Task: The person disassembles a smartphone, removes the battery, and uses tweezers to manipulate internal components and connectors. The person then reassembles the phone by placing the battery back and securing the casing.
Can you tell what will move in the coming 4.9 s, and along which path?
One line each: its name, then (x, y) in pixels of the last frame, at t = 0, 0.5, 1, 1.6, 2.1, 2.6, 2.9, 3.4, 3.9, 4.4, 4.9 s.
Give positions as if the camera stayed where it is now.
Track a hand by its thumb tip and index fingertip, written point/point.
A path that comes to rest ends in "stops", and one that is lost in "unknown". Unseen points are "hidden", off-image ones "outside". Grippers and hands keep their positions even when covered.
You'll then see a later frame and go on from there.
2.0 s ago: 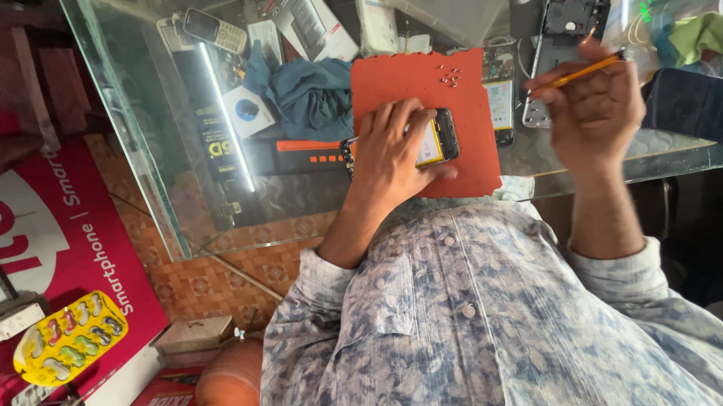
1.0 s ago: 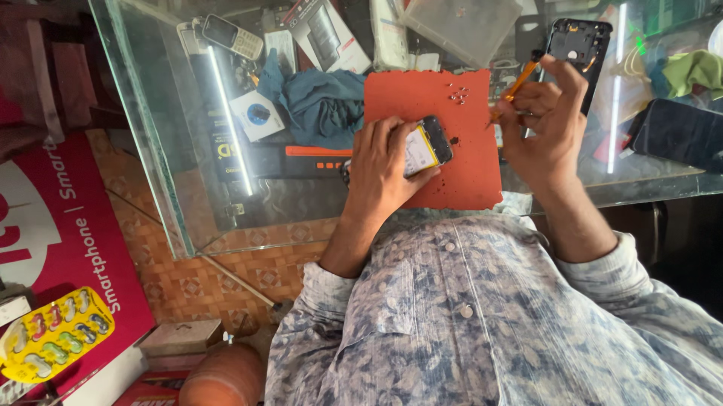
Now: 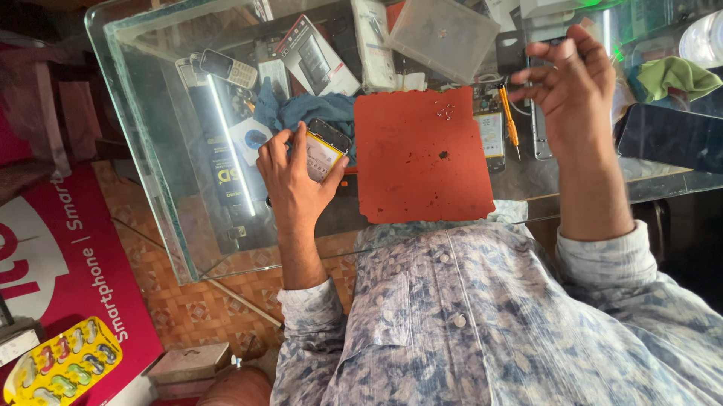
opened phone with yellow-edged white battery: (311, 166) (300, 162) (300, 161) (305, 167) (342, 171) (336, 170) stops
opened black smartphone with black battery: hidden hidden hidden hidden (534, 20) (555, 70) (465, 158) (427, 174) (418, 187) (423, 197) (451, 241)
left hand: (344, 160)/(303, 127) (334, 154)/(295, 130) (334, 155)/(293, 128) (334, 161)/(305, 138) (379, 178)/(362, 149) (372, 171)/(352, 143) (408, 178)/(414, 154) (409, 185)/(412, 158) (388, 192)/(404, 165) (385, 194)/(414, 174) (435, 246)/(447, 226)
right hand: (570, 46)/(567, 31) outside (524, 19)/(518, 16) outside/(531, 2) (553, 10)/(543, 18) (618, 58)/(618, 55) (481, 99)/(475, 109) (478, 125)/(466, 121) (444, 54)/(453, 51) (453, 56)/(460, 56) (516, 178)/(516, 182)

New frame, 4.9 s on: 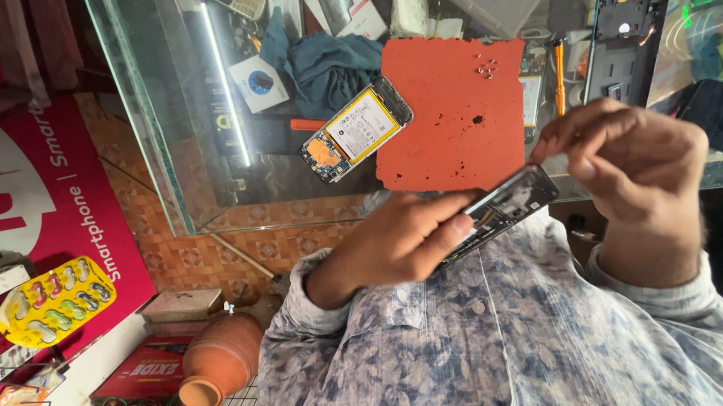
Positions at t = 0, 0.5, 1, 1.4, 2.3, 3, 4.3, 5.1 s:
opened black smartphone with black battery: (486, 220) (508, 233) (506, 234) (504, 232) (506, 233) (496, 231) (488, 243) (494, 248)
left hand: (467, 224)/(482, 202) (502, 255)/(507, 232) (498, 249)/(511, 222) (496, 247)/(510, 223) (498, 246)/(512, 222) (496, 218)/(494, 205) (480, 244)/(488, 195) (480, 259)/(506, 201)
right hand: (578, 154)/(577, 160) (550, 226)/(544, 215) (554, 224)/(535, 210) (544, 219)/(540, 206) (551, 213)/(544, 205) (529, 211)/(534, 207) (549, 213)/(549, 199) (542, 244)/(542, 239)

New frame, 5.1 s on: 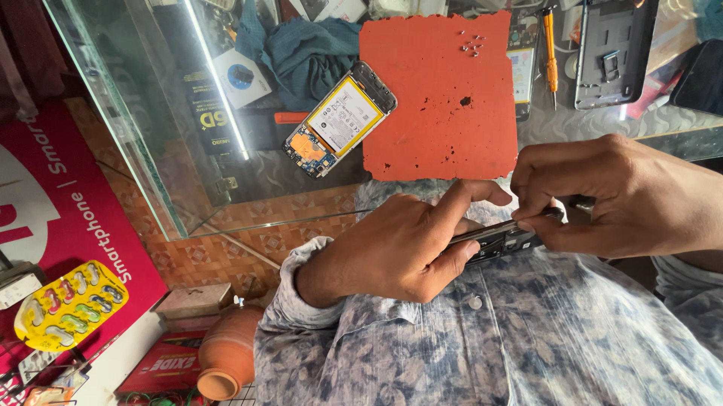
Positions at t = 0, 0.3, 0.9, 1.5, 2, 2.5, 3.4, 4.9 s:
opened black smartphone with black battery: (486, 240) (486, 239) (478, 234) (477, 160) (464, 151) (445, 149) (450, 171) (468, 204)
left hand: (471, 254)/(495, 191) (474, 249)/(495, 194) (458, 235)/(485, 195) (421, 123)/(468, 135) (418, 111)/(494, 135) (401, 111)/(471, 118) (423, 120)/(487, 153) (462, 153)/(506, 190)
right hand: (538, 232)/(536, 227) (551, 236)/(524, 221) (546, 208)/(524, 185) (492, 83)/(471, 81) (464, 82)/(440, 81) (447, 9)/outside (508, 83)/(506, 80) (501, 165)/(498, 151)

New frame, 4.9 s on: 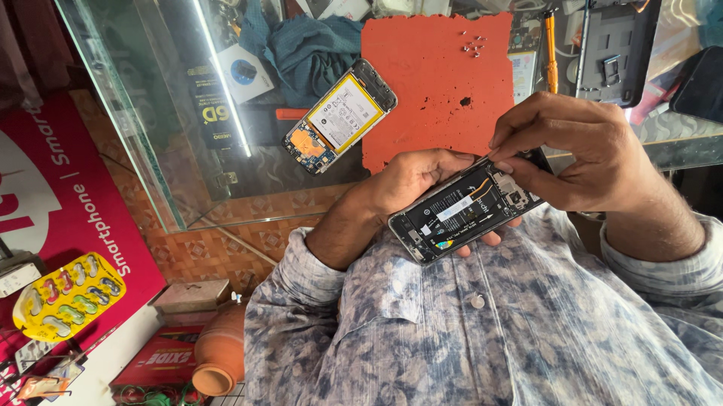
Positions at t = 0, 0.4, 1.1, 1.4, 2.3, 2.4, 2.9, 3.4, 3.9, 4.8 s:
opened black smartphone with black battery: (470, 205) (471, 208) (483, 193) (498, 178) (498, 180) (499, 180) (503, 179) (475, 229) (467, 210) (449, 139)
left hand: (465, 153)/(510, 192) (477, 173)/(504, 193) (479, 174)/(471, 191) (488, 156)/(499, 158) (486, 171)/(489, 170) (491, 168)/(492, 168) (485, 168)/(497, 151) (472, 207)/(481, 212) (474, 183)/(489, 191) (451, 179)/(430, 98)
right hand: (505, 166)/(502, 151) (506, 170)/(501, 155) (507, 165)/(500, 133) (506, 146)/(497, 119) (503, 155)/(500, 133) (505, 155)/(502, 132) (514, 141)/(500, 126) (525, 179)/(524, 175) (521, 184)/(530, 174) (490, 116)/(495, 106)

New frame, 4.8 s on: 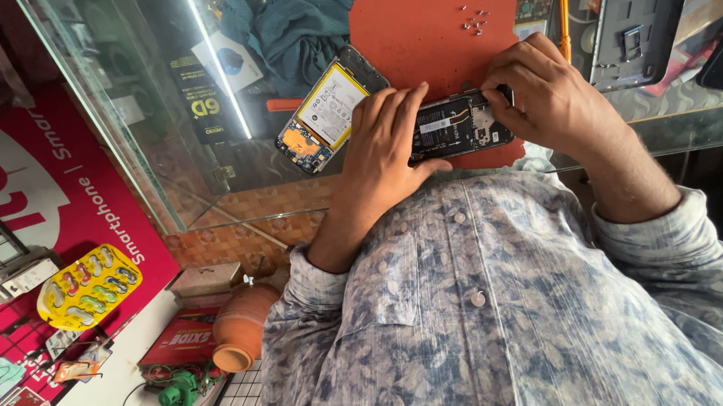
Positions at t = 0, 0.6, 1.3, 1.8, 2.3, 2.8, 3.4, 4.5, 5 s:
left hand: (450, 169)/(421, 84) (452, 163)/(448, 98) (466, 160)/(471, 69) (466, 160)/(457, 64) (467, 158)/(455, 64) (468, 166)/(447, 60) (469, 165)/(448, 59) (457, 130)/(457, 119) (498, 176)/(495, 152)
right hand: (491, 97)/(496, 86) (500, 100)/(492, 89) (500, 109)/(488, 93) (495, 111)/(489, 93) (497, 113)/(487, 96) (487, 107)/(474, 99) (487, 100)/(478, 89) (509, 112)/(521, 93) (556, 141)/(561, 134)

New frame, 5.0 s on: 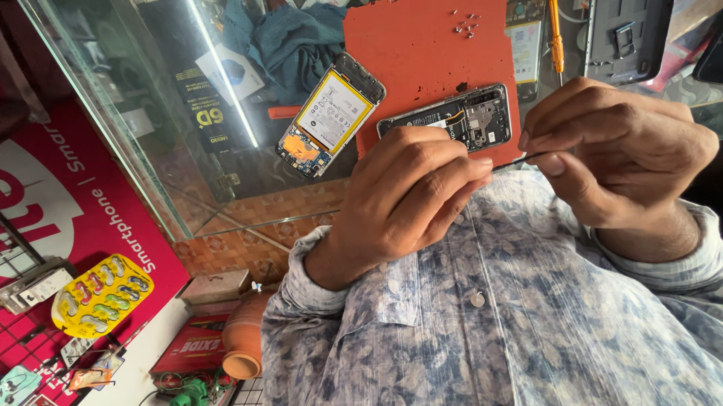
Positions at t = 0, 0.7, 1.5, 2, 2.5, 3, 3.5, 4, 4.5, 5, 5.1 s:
small thin black strip: (513, 162) (549, 62) (573, 65) (566, 67) (550, 77) (517, 92) (516, 109) (517, 127) (497, 136) (474, 144) (473, 146)
left hand: (486, 180)/(480, 157) (436, 175)/(424, 103) (433, 171)/(424, 100) (435, 174)/(425, 104) (435, 170)/(424, 102) (455, 173)/(442, 92) (454, 169)/(444, 100) (470, 150)/(451, 98) (471, 157)/(478, 112) (471, 161)/(469, 126) (472, 162)/(469, 131)
right hand: (541, 145)/(545, 138) (578, 58)/(580, 65) (599, 64)/(590, 80) (592, 66)/(585, 80) (577, 74)/(572, 87) (538, 89)/(541, 97) (536, 104)/(539, 106) (536, 122)/(535, 121) (511, 139)/(513, 112) (485, 170)/(513, 147) (484, 166)/(511, 148)

